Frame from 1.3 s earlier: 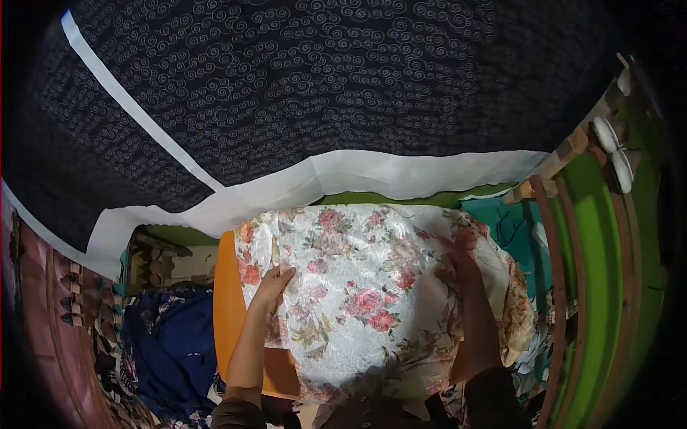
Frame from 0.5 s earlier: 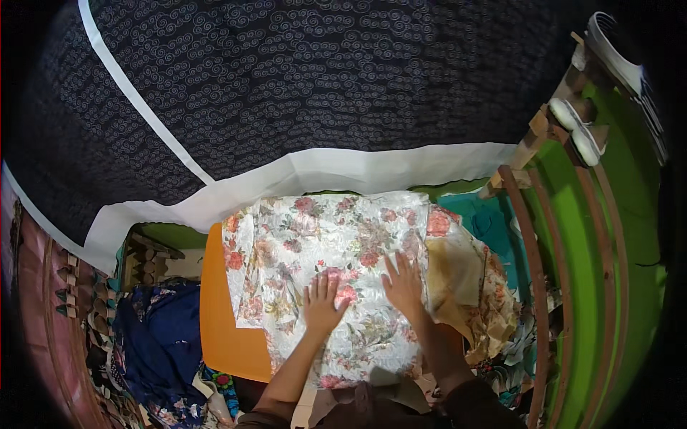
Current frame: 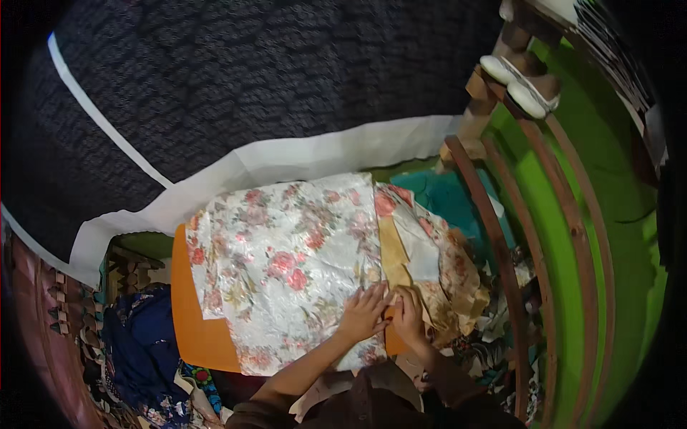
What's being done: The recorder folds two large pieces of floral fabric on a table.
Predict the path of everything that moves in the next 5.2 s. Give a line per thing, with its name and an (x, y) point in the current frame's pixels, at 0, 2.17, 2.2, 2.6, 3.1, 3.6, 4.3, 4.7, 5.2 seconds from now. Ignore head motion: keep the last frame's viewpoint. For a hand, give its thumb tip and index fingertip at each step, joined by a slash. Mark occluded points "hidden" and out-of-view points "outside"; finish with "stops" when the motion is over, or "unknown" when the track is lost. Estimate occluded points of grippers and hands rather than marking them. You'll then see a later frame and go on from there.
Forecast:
white floral fabric with yellow underside: (311, 263) (297, 265) (296, 266) (286, 264) (285, 269) (291, 272) (291, 271) (286, 271) (290, 267)
left hand: (387, 321)/(391, 291) (229, 288)/(215, 280) (235, 287)/(218, 278) (204, 243)/(205, 246) (230, 210)/(229, 219) (207, 205)/(210, 217) (245, 255)/(246, 260) (213, 238)/(203, 234) (270, 307)/(268, 280)
right hand: (398, 299)/(397, 289) (263, 296)/(260, 273) (264, 295)/(260, 273) (288, 243)/(285, 224) (297, 220)/(295, 203) (315, 220)/(316, 202) (321, 250)/(322, 229) (315, 246)/(316, 227) (322, 301)/(309, 279)

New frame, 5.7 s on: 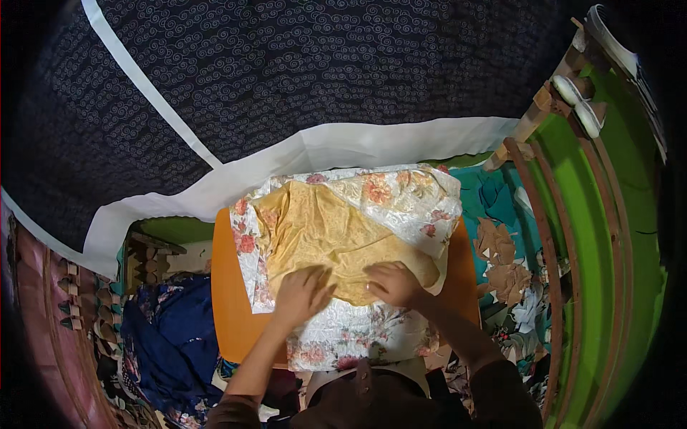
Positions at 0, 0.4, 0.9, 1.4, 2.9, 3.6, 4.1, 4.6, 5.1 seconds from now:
white floral fabric with yellow underside: (349, 255) (344, 258) (353, 263) (337, 262) (356, 319) (344, 248) (339, 247) (344, 256) (342, 247)
left hand: (332, 291)/(326, 271) (306, 276)/(292, 253) (306, 342)/(284, 331) (303, 339)/(298, 336) (271, 362)/(272, 353) (245, 183)/(248, 189) (339, 215)/(326, 195) (272, 212)/(263, 213) (335, 222)/(321, 201)
right hand: (371, 290)/(364, 270) (372, 255)/(374, 233) (426, 300)/(439, 284) (404, 323)/(404, 316) (446, 330)/(434, 305) (418, 161)/(411, 156) (405, 163)/(395, 166) (407, 184)/(406, 181) (386, 199)/(408, 181)

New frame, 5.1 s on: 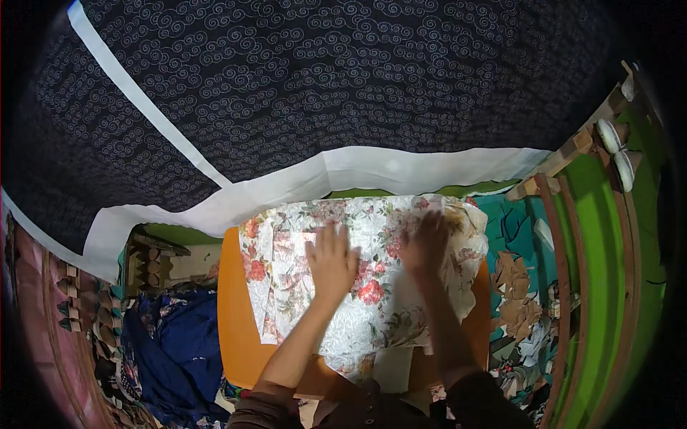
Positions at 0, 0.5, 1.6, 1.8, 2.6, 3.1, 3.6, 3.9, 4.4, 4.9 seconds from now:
white floral fabric with yellow underside: (360, 277) (365, 278) (375, 288) (375, 294) (383, 291) (395, 286) (360, 326) (369, 303) (375, 291) (364, 291)
left hand: (353, 249)/(340, 227) (304, 264)/(284, 247) (337, 344)/(319, 338) (342, 338)/(334, 319) (278, 280)/(303, 283) (311, 294)/(321, 296) (299, 334)/(316, 321) (314, 255)/(322, 250) (361, 243)/(352, 217) (279, 283)/(270, 272)
right hand: (408, 227)/(433, 210) (418, 251)/(429, 232) (411, 313)/(417, 295) (366, 342)/(370, 320) (380, 385)/(375, 364) (384, 366)/(381, 352) (434, 371)/(429, 356) (449, 326)/(444, 313) (456, 288)/(462, 282) (453, 282)/(458, 279)

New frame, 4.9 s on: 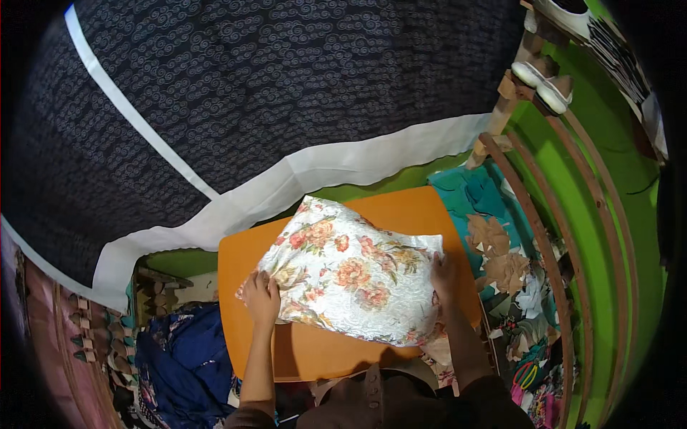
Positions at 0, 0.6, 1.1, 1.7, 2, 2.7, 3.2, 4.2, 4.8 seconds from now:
white floral fabric with yellow underside: (352, 277) (355, 272) (359, 269) (361, 278) (363, 278) (353, 287) (342, 294) (349, 285) (349, 287)
left hand: (275, 282)/(266, 274) (292, 319)/(274, 306) (277, 306)/(275, 301) (268, 315)/(277, 302) (320, 301)/(321, 282) (357, 318)/(353, 292) (393, 341)/(403, 322) (395, 333)/(408, 317) (408, 337)/(418, 317)
right hand: (434, 255)/(441, 252) (349, 329)/(341, 307) (378, 314)/(356, 301) (369, 328)/(367, 308) (394, 297)/(402, 279) (411, 300)/(419, 282) (438, 299)/(424, 292) (412, 291)/(394, 290) (415, 287)/(416, 282)

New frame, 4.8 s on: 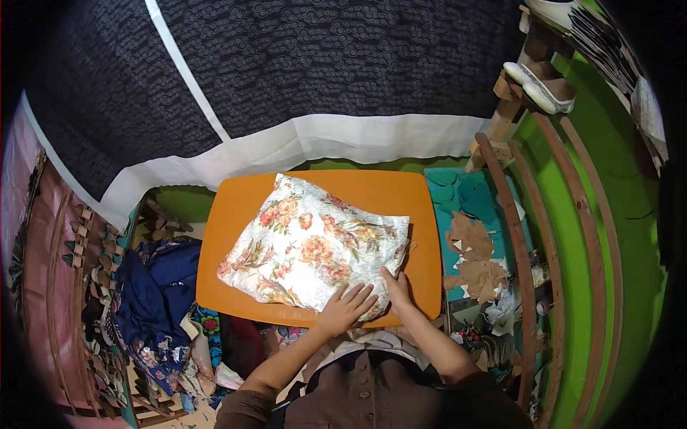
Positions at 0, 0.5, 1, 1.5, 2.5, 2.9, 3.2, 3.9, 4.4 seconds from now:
white floral fabric with yellow underside: (320, 249) (304, 246) (302, 244) (295, 248) (289, 256) (304, 257) (303, 258) (311, 266) (311, 267)
left hand: (361, 315)/(375, 296) (300, 329)/(316, 311) (368, 299)/(371, 280) (352, 314)/(359, 296) (348, 325)/(355, 314) (336, 308)/(328, 283) (284, 255)/(274, 238) (277, 235)/(267, 229) (246, 212)/(270, 230)
right hand: (382, 268)/(388, 268) (379, 273)/(404, 264) (379, 284)/(383, 272) (351, 271)/(348, 277) (330, 267)/(324, 276) (353, 255)/(370, 257) (332, 230)/(333, 212) (332, 215)/(334, 204) (339, 211)/(339, 217)

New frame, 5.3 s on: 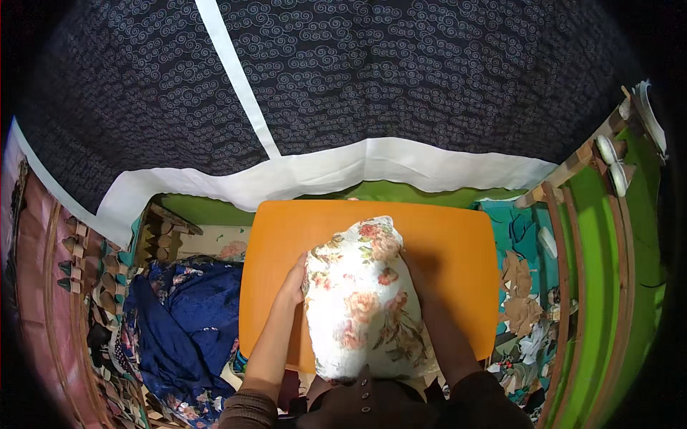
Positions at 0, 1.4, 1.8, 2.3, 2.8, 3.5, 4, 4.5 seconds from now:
white floral fabric with yellow underside: (363, 300) (357, 291) (352, 291) (351, 285) (348, 280) (347, 273) (352, 267) (348, 275)
left hand: (304, 253)/(323, 258) (308, 288)/(300, 280) (308, 277)/(303, 274) (313, 310)/(306, 302) (320, 310)/(314, 304) (326, 323)/(310, 313) (336, 327)/(323, 318) (311, 261)/(292, 241)
right hand: (401, 248)/(401, 251) (395, 275)/(410, 258) (381, 267)/(375, 262) (392, 313)/(401, 298) (388, 312)/(383, 298) (382, 301)/(371, 304) (396, 299)/(401, 290) (383, 296)/(396, 285)

